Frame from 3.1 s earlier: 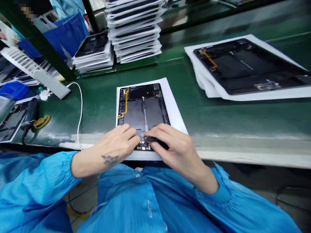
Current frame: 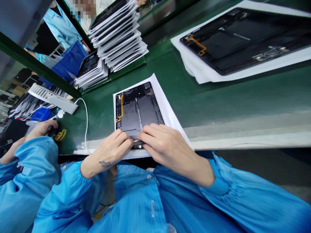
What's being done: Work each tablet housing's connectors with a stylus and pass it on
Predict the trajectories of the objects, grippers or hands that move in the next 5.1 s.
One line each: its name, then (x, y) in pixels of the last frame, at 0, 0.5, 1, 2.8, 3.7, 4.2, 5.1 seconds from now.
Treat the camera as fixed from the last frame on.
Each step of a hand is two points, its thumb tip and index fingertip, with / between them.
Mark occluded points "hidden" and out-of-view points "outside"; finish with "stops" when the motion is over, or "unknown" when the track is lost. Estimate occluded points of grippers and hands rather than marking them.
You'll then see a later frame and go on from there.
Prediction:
black flat stylus: (139, 142) (149, 138) hidden hidden (88, 116) stops
long black tweezers: hidden hidden hidden hidden (135, 123) (141, 130) (137, 133)
left hand: (130, 143)/(130, 147) (127, 140)/(126, 140) (126, 142)/(126, 138) unknown
right hand: (144, 138)/(143, 143) (148, 137)/(139, 133) (112, 121)/(108, 119) (78, 130)/(76, 127) (123, 126)/(130, 125) (131, 136)/(129, 137) (126, 139)/(124, 142)

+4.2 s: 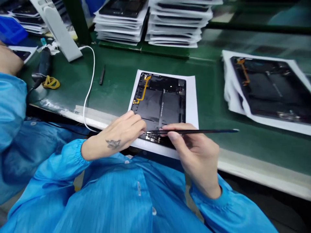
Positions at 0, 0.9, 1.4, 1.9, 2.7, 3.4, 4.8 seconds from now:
long black tweezers: (192, 131) (188, 133) (174, 131) (182, 141) (181, 141) (180, 142) (76, 94)
right hand: (168, 130)/(162, 130) (163, 132)/(158, 134) (154, 132)/(149, 137) (155, 138)/(150, 139) (154, 139)/(149, 140) (155, 140)/(150, 142) (77, 89)/(74, 86)

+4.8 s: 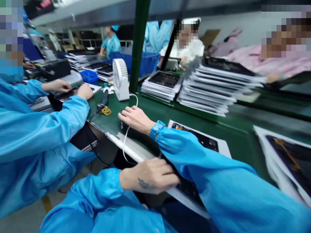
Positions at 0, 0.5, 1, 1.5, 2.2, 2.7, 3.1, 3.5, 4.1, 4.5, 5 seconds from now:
black flat stylus: (142, 117) (142, 117) (142, 117) (142, 117) (142, 117) (142, 117) (142, 117) (142, 117) (142, 117) (164, 131) (246, 181)
long black tweezers: (122, 123) (118, 113) (115, 105) stops
left hand: (174, 182)/(173, 181) (170, 182)/(172, 179) (168, 177)/(172, 178) (166, 175)/(169, 179) (166, 175)/(168, 178) (166, 175)/(169, 177) (172, 188)/(169, 180) (174, 186)/(177, 189) (159, 188)/(167, 188) (162, 189)/(169, 187) (154, 187)/(163, 186)
right hand: (124, 120)/(121, 117) (122, 108)/(120, 106) (192, 187)/(182, 188) (184, 181)/(180, 188) (187, 181)/(181, 187) (187, 184)/(180, 189) (198, 180)/(186, 180) (201, 156)/(192, 155) (207, 161)/(196, 159) (136, 118)/(137, 115) (212, 167)/(209, 163)

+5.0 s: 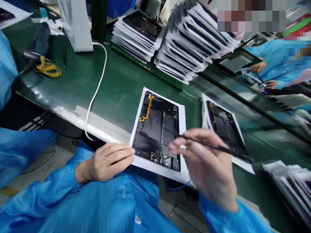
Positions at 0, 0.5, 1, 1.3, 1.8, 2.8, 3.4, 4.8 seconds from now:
black flat stylus: (214, 147) (151, 173) (155, 172) (149, 178) (154, 178) (164, 182) (175, 158) (178, 178)
left hand: (124, 162)/(133, 159) (126, 147)/(136, 145) (127, 148)/(136, 145) (127, 148)/(136, 145) (126, 148)/(136, 146) (126, 147)/(136, 146) (135, 155)/(143, 147) (144, 154)/(146, 149)
right hand: (187, 138)/(184, 133) (150, 179)/(145, 167) (151, 176)/(148, 165) (148, 179)/(142, 168) (149, 175)/(143, 167) (160, 181)/(156, 168) (151, 149)/(145, 148) (159, 162)/(152, 160)

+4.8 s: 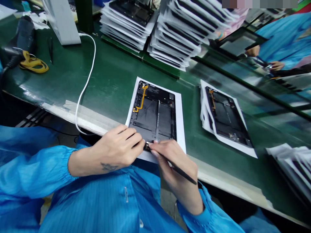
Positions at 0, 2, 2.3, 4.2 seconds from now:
black flat stylus: (174, 166) hidden (170, 129) hidden
black tablet housing on white sheet: (155, 116) hidden (133, 3) (133, 3)

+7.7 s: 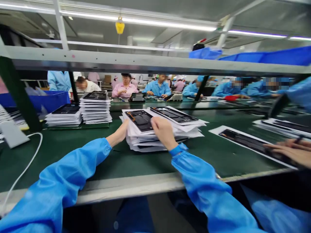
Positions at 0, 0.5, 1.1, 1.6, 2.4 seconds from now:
black flat stylus: hidden (110, 148) (157, 129) hidden hidden
stack of tablet housings with white sheets: (145, 133) (137, 129) stops
black tablet housing on white sheet: (142, 120) (140, 120) (140, 120) (140, 118) (123, 120)
left hand: (131, 119)/(133, 118) (88, 193)/(98, 178) (90, 194)/(98, 176) (90, 189)/(101, 176) (119, 115)/(122, 121)
right hand: (152, 123)/(148, 122) (107, 153)/(107, 148) (150, 129)/(144, 127) (149, 131)/(147, 132) (126, 130)/(121, 132)

